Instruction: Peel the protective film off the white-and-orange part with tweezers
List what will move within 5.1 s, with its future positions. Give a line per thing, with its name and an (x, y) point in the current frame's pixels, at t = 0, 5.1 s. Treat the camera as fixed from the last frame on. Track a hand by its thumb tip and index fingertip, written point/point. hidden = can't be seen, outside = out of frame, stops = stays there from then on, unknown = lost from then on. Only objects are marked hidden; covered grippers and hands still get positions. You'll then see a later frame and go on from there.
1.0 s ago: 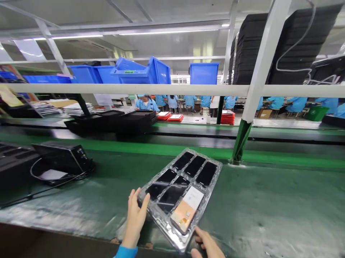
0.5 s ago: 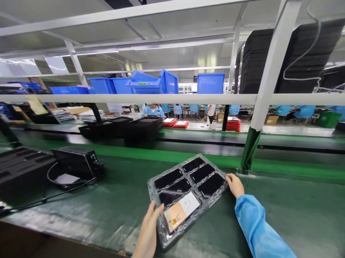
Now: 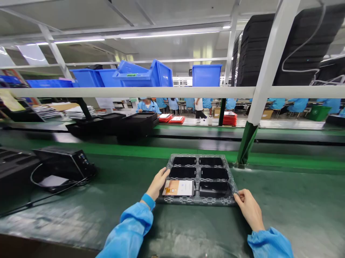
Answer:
white-and-orange flat part: (179, 188) (205, 236)

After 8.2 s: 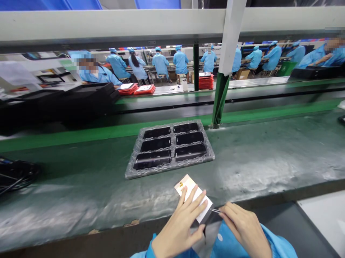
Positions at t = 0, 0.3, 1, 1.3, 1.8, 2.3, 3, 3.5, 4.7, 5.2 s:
left hand: (197, 222)/(210, 201) (198, 222)/(210, 201) (202, 220)/(213, 199) (204, 219)/(213, 199) (205, 218)/(213, 199) (205, 217)/(212, 197) (205, 218)/(213, 199) (206, 219)/(214, 199) stops
right hand: (222, 212)/(220, 217) (221, 212)/(220, 218) (221, 209)/(224, 221) (223, 208)/(224, 218) (226, 212)/(224, 215) (227, 211)/(225, 217) (223, 207)/(227, 217) (224, 206)/(229, 217) stops

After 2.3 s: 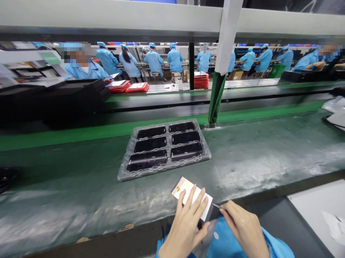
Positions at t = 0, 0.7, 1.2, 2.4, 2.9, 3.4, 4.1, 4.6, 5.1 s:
right hand: (223, 209)/(221, 215) (220, 205)/(223, 216) (220, 205)/(225, 215) (220, 206)/(227, 216) (220, 207)/(227, 216) (226, 206)/(223, 205) (226, 211)/(221, 212) unknown

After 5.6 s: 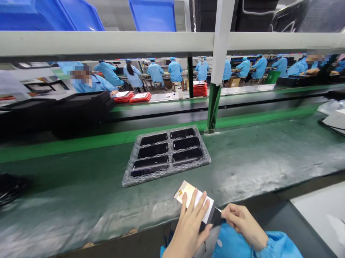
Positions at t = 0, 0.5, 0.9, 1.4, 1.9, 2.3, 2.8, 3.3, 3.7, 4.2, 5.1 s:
black metal-tipped tweezers: (223, 213) (223, 215) (224, 214) (223, 214) (222, 214) (227, 212) (224, 213) (220, 231) (222, 223) (219, 214) (220, 214)
left hand: (205, 219)/(211, 200) (202, 219)/(216, 205) (202, 218)/(217, 205) (204, 218)/(211, 196) (204, 217)/(208, 195) (205, 218)/(210, 199) (195, 222)/(207, 202) (200, 224)/(206, 220) (187, 220)/(192, 226) (201, 224)/(203, 205) (200, 223)/(204, 205)
right hand: (218, 210)/(226, 219) (219, 211)/(222, 219) (219, 212)/(226, 223) (218, 206)/(222, 220) (218, 210)/(226, 224) (226, 212)/(222, 216) (224, 215)/(222, 217) (216, 233)/(213, 233) (220, 224)/(219, 229) (221, 216)/(219, 220) (220, 217)/(219, 219)

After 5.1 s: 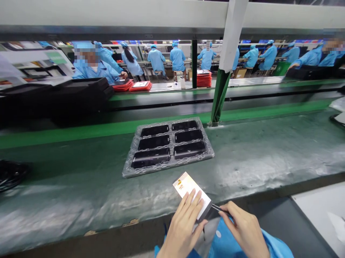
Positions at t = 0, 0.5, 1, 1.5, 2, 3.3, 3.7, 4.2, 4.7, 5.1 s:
left hand: (201, 216)/(206, 199) (201, 217)/(205, 199) (202, 217)/(204, 200) (202, 217)/(204, 200) (202, 217)/(205, 200) (203, 215)/(206, 199) (202, 215)/(207, 201) (200, 215)/(210, 205) (203, 216)/(201, 193) (198, 212)/(201, 192)
right hand: (223, 212)/(220, 213) (223, 210)/(219, 214) (217, 206)/(221, 217) (218, 206)/(219, 215) (220, 212)/(218, 214) (214, 207)/(220, 218) (214, 207)/(220, 218) (217, 211)/(221, 218) (216, 205)/(221, 216) (216, 207)/(221, 218)

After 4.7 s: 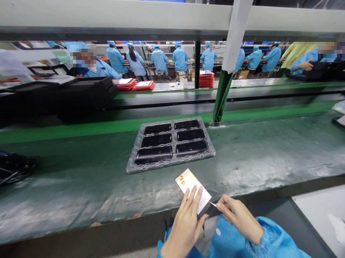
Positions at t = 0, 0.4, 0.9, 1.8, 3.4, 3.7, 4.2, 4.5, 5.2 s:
left hand: (204, 212)/(202, 189) (198, 208)/(202, 189) (196, 208)/(207, 192) (195, 208)/(206, 192) (206, 210)/(209, 195) (208, 213)/(207, 198) unknown
right hand: (217, 202)/(221, 212) (216, 204)/(221, 215) (218, 208)/(221, 213) (219, 208)/(219, 212) (223, 206)/(218, 206) (221, 208)/(216, 208) unknown

